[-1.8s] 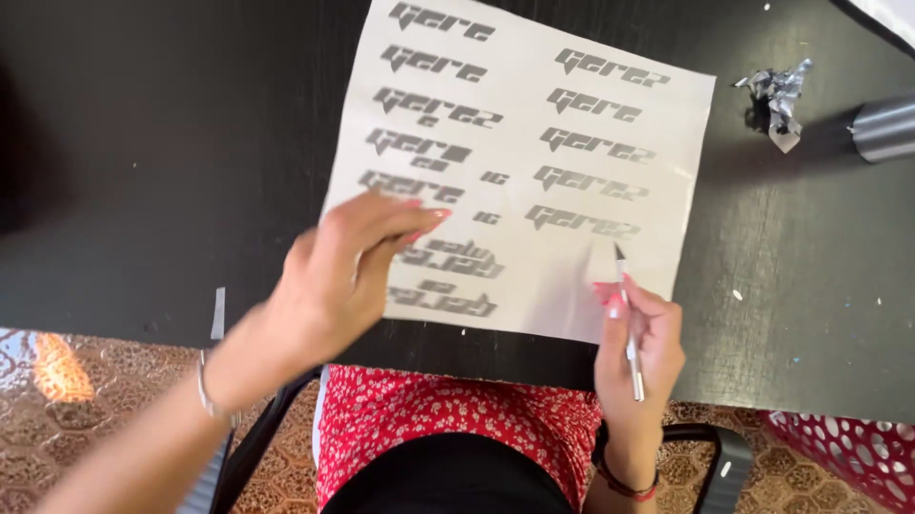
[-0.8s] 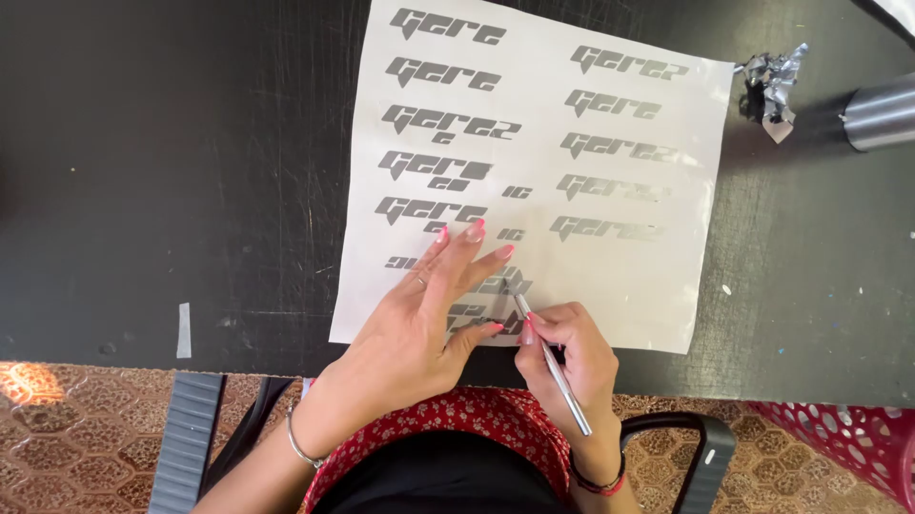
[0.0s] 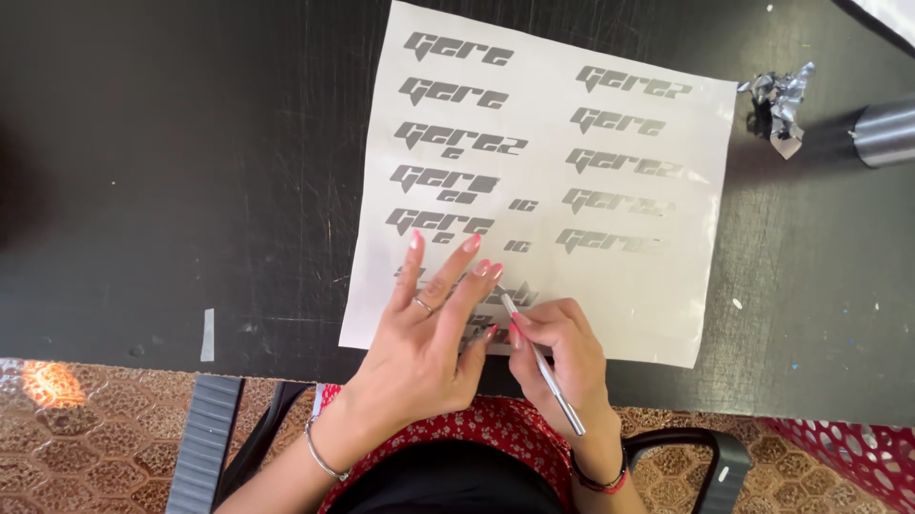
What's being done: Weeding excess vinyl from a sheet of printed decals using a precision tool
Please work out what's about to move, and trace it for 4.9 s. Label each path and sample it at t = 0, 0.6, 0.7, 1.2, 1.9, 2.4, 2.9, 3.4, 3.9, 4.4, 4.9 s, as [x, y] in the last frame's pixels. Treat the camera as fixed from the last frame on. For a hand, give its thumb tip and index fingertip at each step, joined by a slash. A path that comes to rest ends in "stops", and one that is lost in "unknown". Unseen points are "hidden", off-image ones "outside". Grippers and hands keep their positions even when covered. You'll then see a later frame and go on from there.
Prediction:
silver craft knife: [542, 361] [540, 351] [543, 358] [528, 363] [523, 357] [469, 349] [479, 332] [533, 354] [484, 330] [581, 391] [545, 342]
small wad of silver vinyl scraps: [483, 328] [476, 329] [479, 330] hidden hidden hidden hidden hidden [442, 299] [473, 303] [503, 307]
left hand: [477, 318]/[492, 270] [471, 323]/[483, 265] [476, 320]/[487, 268] [471, 322]/[473, 268] [433, 314]/[453, 271] [393, 326]/[408, 265] [406, 322]/[412, 260] [354, 270]/[393, 256] [431, 300]/[441, 239] [426, 296]/[440, 296] [507, 299]/[510, 239]
right hand: [516, 333]/[520, 329] [518, 328]/[520, 318] [519, 329]/[524, 328] [504, 331]/[514, 338] [490, 330]/[494, 315] [437, 325]/[444, 323] [455, 318]/[457, 303] [502, 323]/[496, 324] [462, 304]/[467, 304] [540, 349]/[528, 351] [524, 319]/[527, 313]

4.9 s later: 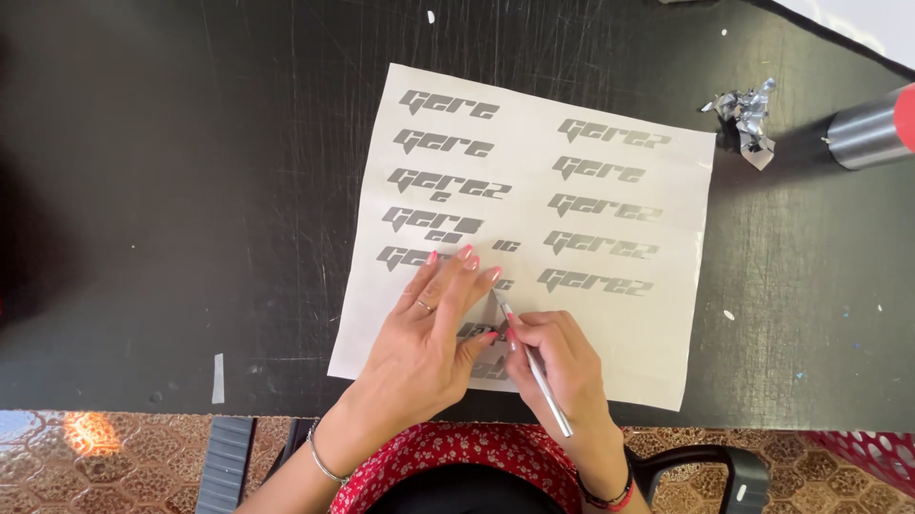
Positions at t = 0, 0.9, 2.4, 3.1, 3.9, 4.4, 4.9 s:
silver craft knife: [532, 361] [534, 363] [541, 329] [542, 318] [548, 324] [523, 323] [565, 331]
small wad of silver vinyl scraps: [483, 330] [490, 329] [473, 276] [471, 278] [471, 276] [465, 283] [444, 280]
left hand: [489, 322]/[483, 265] [491, 318]/[493, 271] [482, 280]/[509, 234] [475, 279]/[509, 233] [466, 278]/[510, 232] [464, 286]/[506, 236] [392, 203]/[414, 202]
right hand: [511, 340]/[512, 334] [516, 335]/[519, 331] [520, 299]/[523, 297] [527, 293]/[525, 289] [525, 298]/[525, 292] [509, 291]/[509, 293] [525, 303]/[522, 291]

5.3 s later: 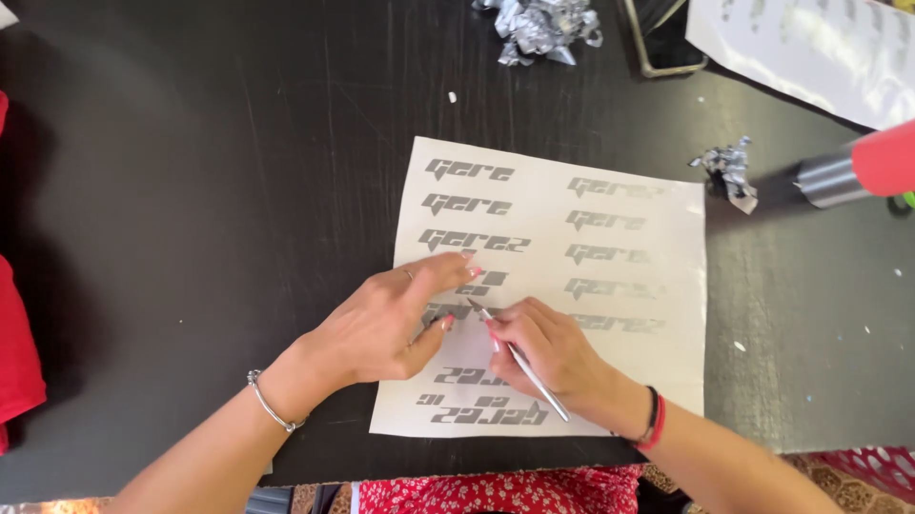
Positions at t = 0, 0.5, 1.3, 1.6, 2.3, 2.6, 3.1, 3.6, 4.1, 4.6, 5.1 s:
silver craft knife: [518, 358] [512, 339] [534, 341] [537, 343] [583, 307] [580, 302] [588, 304] [575, 293] [540, 314] [509, 319] [503, 316]
small wad of silver vinyl scraps: [469, 331] [449, 328] [461, 330] [458, 322] [438, 303] [438, 300] [476, 300] hidden hidden hidden hidden
left hand: [440, 315]/[468, 265] [459, 329]/[476, 279] [472, 330]/[481, 283] [452, 313]/[477, 288] [439, 301]/[449, 292] [444, 303]/[463, 276] [471, 300]/[505, 270] [464, 306]/[500, 282] [450, 293]/[476, 280] [439, 289]/[464, 266] [436, 288]/[460, 266]
right hand: [493, 334]/[496, 335] [493, 325]/[498, 332] [512, 329]/[519, 340] [506, 337]/[508, 337] [542, 310]/[544, 307] [539, 305]/[540, 306] [540, 308]/[543, 307] [541, 305]/[544, 308] [526, 319]/[537, 322] stops

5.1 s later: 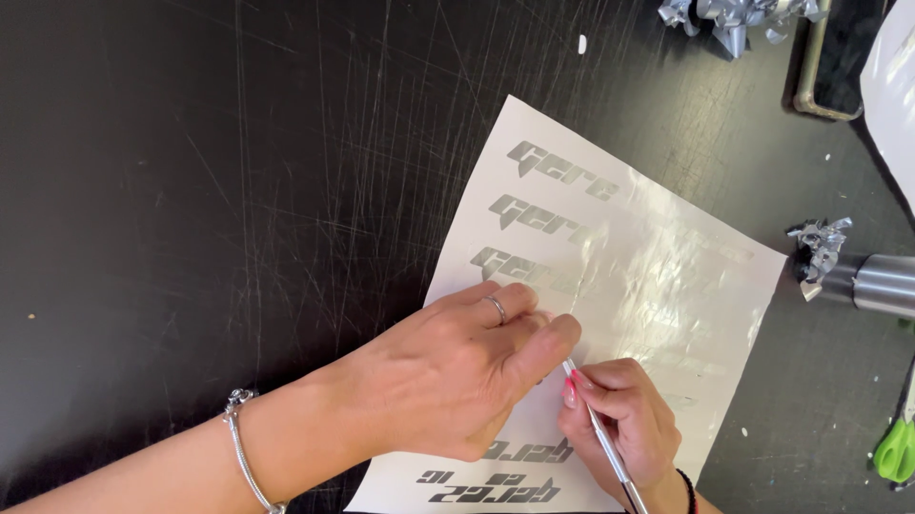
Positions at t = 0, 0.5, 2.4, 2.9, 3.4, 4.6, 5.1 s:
silver craft knife: [602, 433] [620, 438] [697, 448] [697, 448] [697, 448] outside outside
small wad of silver vinyl scraps: hidden hidden [544, 409] [565, 303] [539, 329] outside outside
left hand: [505, 352]/[554, 339] [510, 355]/[562, 344] [545, 408]/[577, 350] [572, 319]/[587, 265] [533, 338]/[550, 301] outside/[517, 504] outside/[518, 513]
right hand: [573, 384]/[581, 392] [573, 376]/[583, 387] outside unknown

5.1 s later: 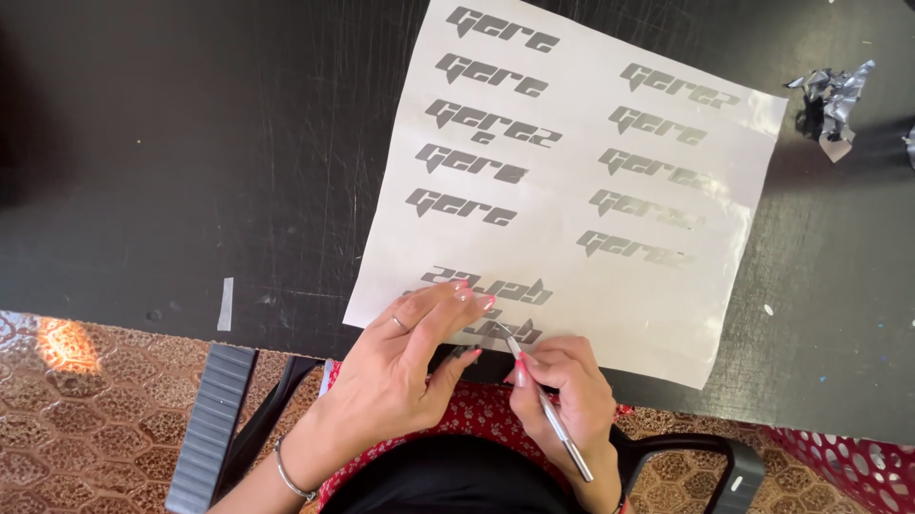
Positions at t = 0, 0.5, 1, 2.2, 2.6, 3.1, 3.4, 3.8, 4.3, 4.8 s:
silver craft knife: [546, 403] [527, 399] [538, 413] [505, 424] [494, 386] [475, 390] [474, 378] [484, 382] [476, 391] [477, 384]
small wad of silver vinyl scraps: [466, 353] [473, 358] hidden hidden [376, 320] [398, 355] [397, 354] [391, 355] stops
left hand: [474, 343]/[466, 293] [479, 354]/[490, 304] [404, 314]/[419, 312] [409, 334]/[434, 328] [378, 318]/[378, 275] [404, 347]/[416, 297] [395, 345]/[416, 308] [374, 315]/[398, 307] [387, 349]/[403, 305] [397, 346]/[395, 308]
right hand: [518, 366]/[524, 374] [506, 355]/[512, 360] [505, 368]/[513, 387] [473, 379]/[484, 392] [470, 346]/[473, 353] [449, 341]/[461, 363] [441, 340]/[453, 351] [443, 350]/[445, 349] [443, 340]/[453, 354] [440, 343]/[450, 347]

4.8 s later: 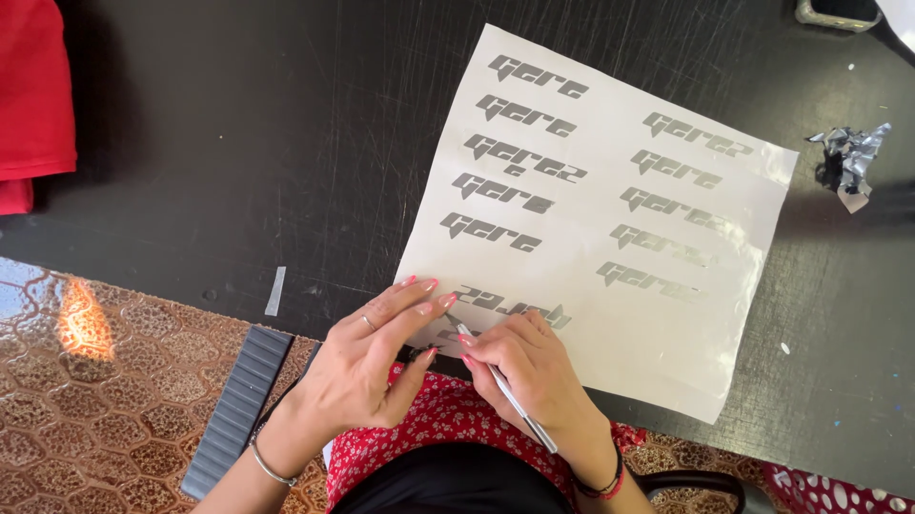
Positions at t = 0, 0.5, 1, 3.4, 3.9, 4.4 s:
silver craft knife: [505, 387] [498, 389] [510, 389] outside outside outside
small wad of silver vinyl scraps: [420, 353] [425, 350] [426, 333] hidden outside outside
left hand: [429, 346]/[433, 309] [430, 347]/[440, 305] [424, 334]/[424, 287] unknown
right hand: [466, 350]/[476, 353] [461, 350]/[472, 359] [474, 348]/[486, 363] outside outside outside

